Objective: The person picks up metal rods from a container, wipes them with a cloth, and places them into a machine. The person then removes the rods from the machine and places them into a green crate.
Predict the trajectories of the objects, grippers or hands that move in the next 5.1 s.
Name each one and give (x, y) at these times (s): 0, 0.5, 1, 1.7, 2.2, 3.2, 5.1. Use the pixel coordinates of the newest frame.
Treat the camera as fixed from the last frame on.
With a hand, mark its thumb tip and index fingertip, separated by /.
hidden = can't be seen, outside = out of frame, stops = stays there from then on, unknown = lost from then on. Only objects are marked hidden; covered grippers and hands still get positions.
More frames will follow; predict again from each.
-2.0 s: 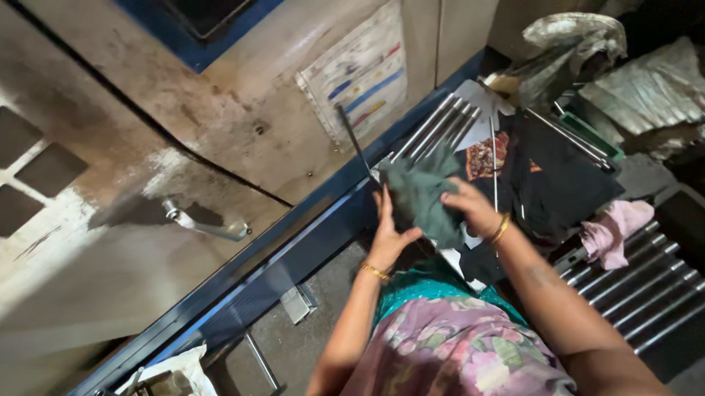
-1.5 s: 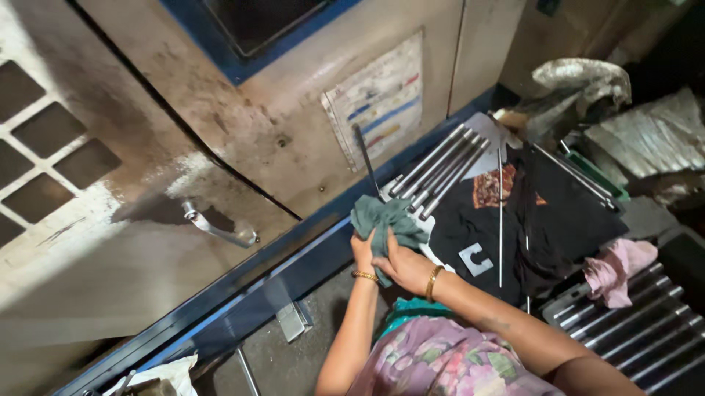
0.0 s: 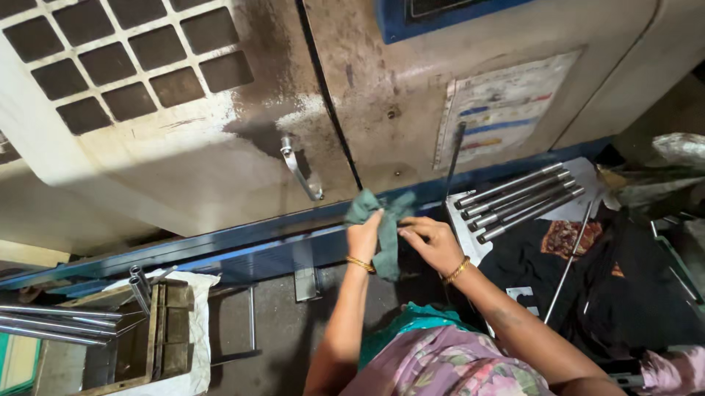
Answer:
green wiping cloth: (381, 220) (409, 216) (500, 206) (483, 264) stops
sliding machine door with grid window: (226, 72) (226, 72) (226, 72) (226, 72) (91, 117) (103, 135) (74, 163)
left hand: (380, 208)/(377, 207) (402, 208)/(405, 205) (362, 209)/(358, 197) (267, 150)/(237, 127) (257, 158)/(243, 137) (230, 183)/(221, 155) (180, 219)/(169, 186)
right hand: (403, 234)/(401, 224) (416, 203)/(415, 192) (524, 183)/(519, 183) (436, 186)/(446, 179) (269, 104)/(252, 91) (322, 83)/(308, 66) (410, 81)/(402, 79)

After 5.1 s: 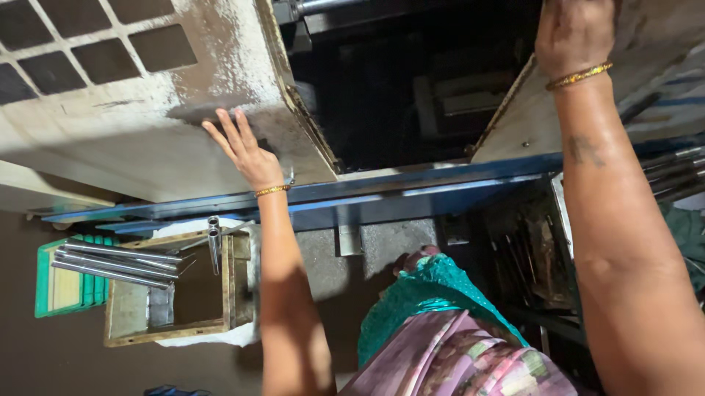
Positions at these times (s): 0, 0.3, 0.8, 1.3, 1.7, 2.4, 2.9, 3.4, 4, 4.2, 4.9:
sliding machine door with grid window: (154, 68) (144, 88) (115, 136) (103, 109) stops
shiny polished metal rod: (331, 3) (331, 3) (331, 3) (374, 69) (373, 65) (385, 87) (385, 136) (396, 185) (451, 203) (519, 212) (637, 229)
left hand: (245, 145)/(239, 108) (243, 165)/(238, 131) (229, 217)/(224, 194) (218, 219)/(219, 204) (221, 217)/(220, 204) (222, 216)/(222, 201) (218, 209)/(217, 192) (212, 187)/(205, 162) (171, 162)/(146, 132) (194, 170)/(161, 151) (540, 211)/(558, 198)
right hand: (560, 3)/outside (568, 20)/(547, 7) (377, 114)/(374, 99) (364, 76)/(361, 72) (360, 72)/(357, 67) (374, 80)/(369, 81) (389, 125)/(378, 126) (392, 170)/(386, 186) (458, 206)/(449, 210) (530, 221)/(522, 222) (671, 221)/(666, 233)

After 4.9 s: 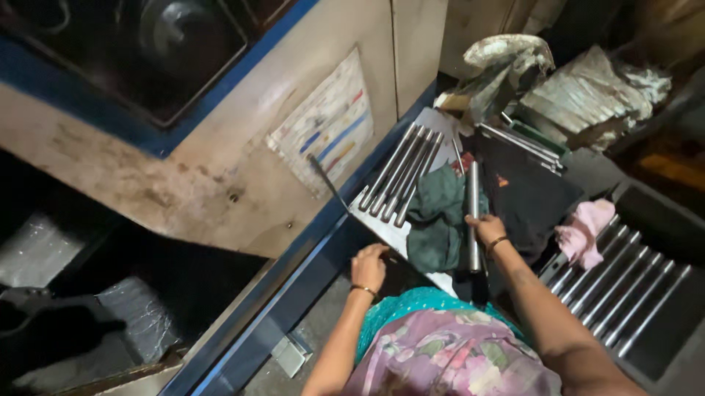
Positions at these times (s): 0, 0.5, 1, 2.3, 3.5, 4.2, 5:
dark metal rod with bright ends: (420, 179) (420, 179) (442, 167) (351, 281) (155, 301) (127, 281) (40, 250)
left hand: (380, 261)/(384, 244) (420, 202)/(420, 203) (442, 189)/(437, 192) (278, 350)/(277, 336) outside outside outside
right hand: (462, 214)/(468, 223) (468, 198)/(475, 204) (469, 166)/(461, 147) (332, 319)/(320, 291) (137, 312)/(125, 308) (101, 294)/(114, 274) (68, 249)/(67, 241)

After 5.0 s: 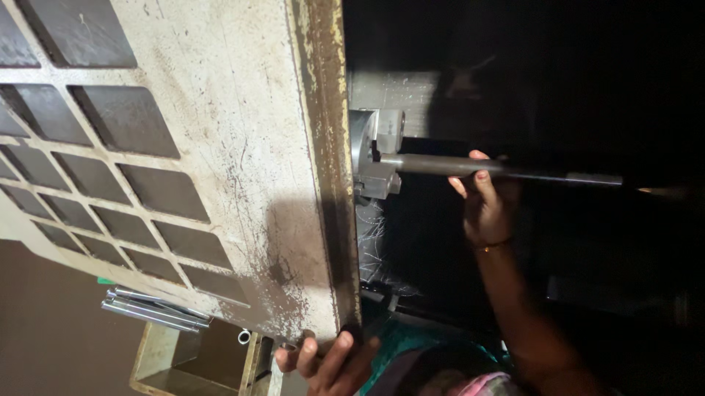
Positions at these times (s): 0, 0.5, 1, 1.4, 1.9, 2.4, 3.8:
sliding machine door with grid window: (193, 209) (193, 209) (193, 209) (193, 209) (214, 288) (219, 290) (202, 284)
dark metal rod with bright ends: (498, 171) (502, 172) (482, 187) (455, 200) stops
left hand: (373, 346)/(376, 344) (374, 348)/(374, 341) (362, 335)/(373, 331) (353, 335)/(362, 315) (359, 286)/(369, 270) (357, 279)/(368, 269) (348, 278)/(362, 268)
right hand: (482, 170)/(477, 158) (481, 168)/(477, 159) (463, 175)/(455, 164) (449, 221)/(458, 198) outside (704, 232)/(684, 226) (690, 220)/(670, 216)

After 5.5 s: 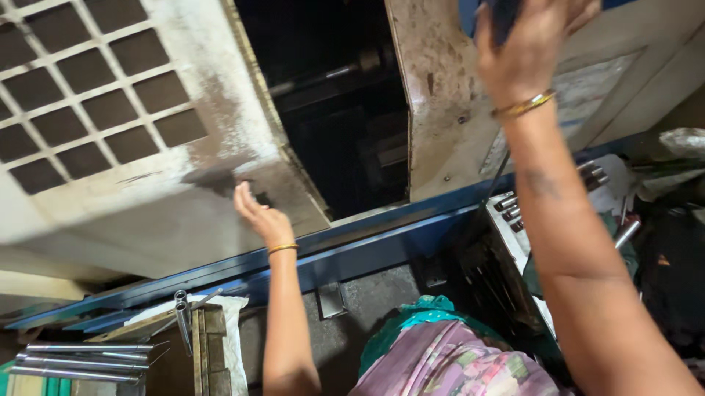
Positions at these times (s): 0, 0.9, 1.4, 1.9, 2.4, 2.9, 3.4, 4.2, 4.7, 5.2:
green wiping cloth: (611, 242) (611, 242) (611, 242) (611, 242) (611, 242) (628, 225) (664, 223) (552, 213) (564, 211) (552, 181)
sliding machine door with grid window: (165, 134) (243, 105) (375, 82) stops
shiny polished metal rod: (626, 235) (626, 235) (626, 235) (626, 235) (638, 231) (666, 227) (701, 241) (608, 191) (573, 221) (585, 225)
left hand: (264, 209)/(243, 182) (365, 186)/(339, 159) (368, 177)/(341, 149) (440, 202)/(423, 172) (552, 244)/(562, 233) (616, 210)/(599, 204) (645, 199)/(653, 195) (580, 193)/(580, 200) (566, 188)/(553, 187) (540, 150)/(535, 151)

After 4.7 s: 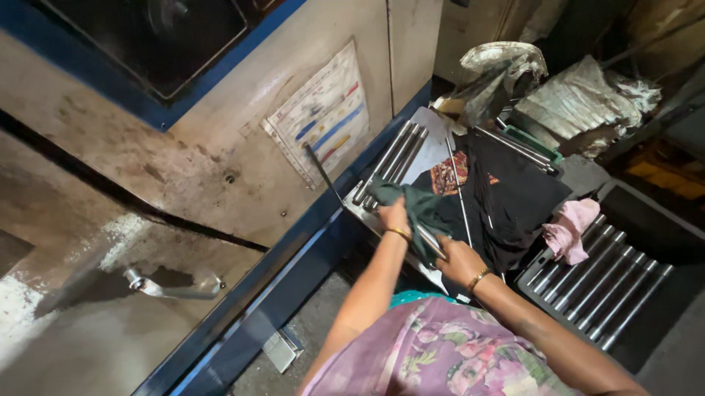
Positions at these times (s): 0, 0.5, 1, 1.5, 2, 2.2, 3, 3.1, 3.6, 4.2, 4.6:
green wiping cloth: (414, 215) (392, 193) (401, 214) (412, 209) (454, 243) (436, 234) (408, 244) (408, 248) (407, 235) (426, 200) (398, 211)
shiny polished metal rod: (419, 228) (424, 232) (435, 210) (412, 214) (390, 194) (377, 175) (372, 224) (372, 229) (369, 250) (304, 274) (301, 279)
left hand: (405, 195)/(398, 196) (370, 170)/(368, 171) (397, 186)/(408, 185) (399, 186)/(408, 178) (456, 233)/(461, 225) (446, 223)/(446, 214) (355, 197)/(363, 205) (357, 200)/(367, 215) (370, 234)/(368, 248) (281, 271)/(287, 282) (293, 274)/(293, 287)
right hand: (441, 262)/(440, 240) (464, 282)/(460, 253) (463, 270)/(460, 242) (510, 221)/(469, 214) (518, 209)/(473, 167) (463, 248)/(446, 201) (436, 265)/(426, 228) (424, 265)/(419, 224) (411, 243)/(414, 227) (415, 220)/(429, 205) (462, 198)/(478, 187)

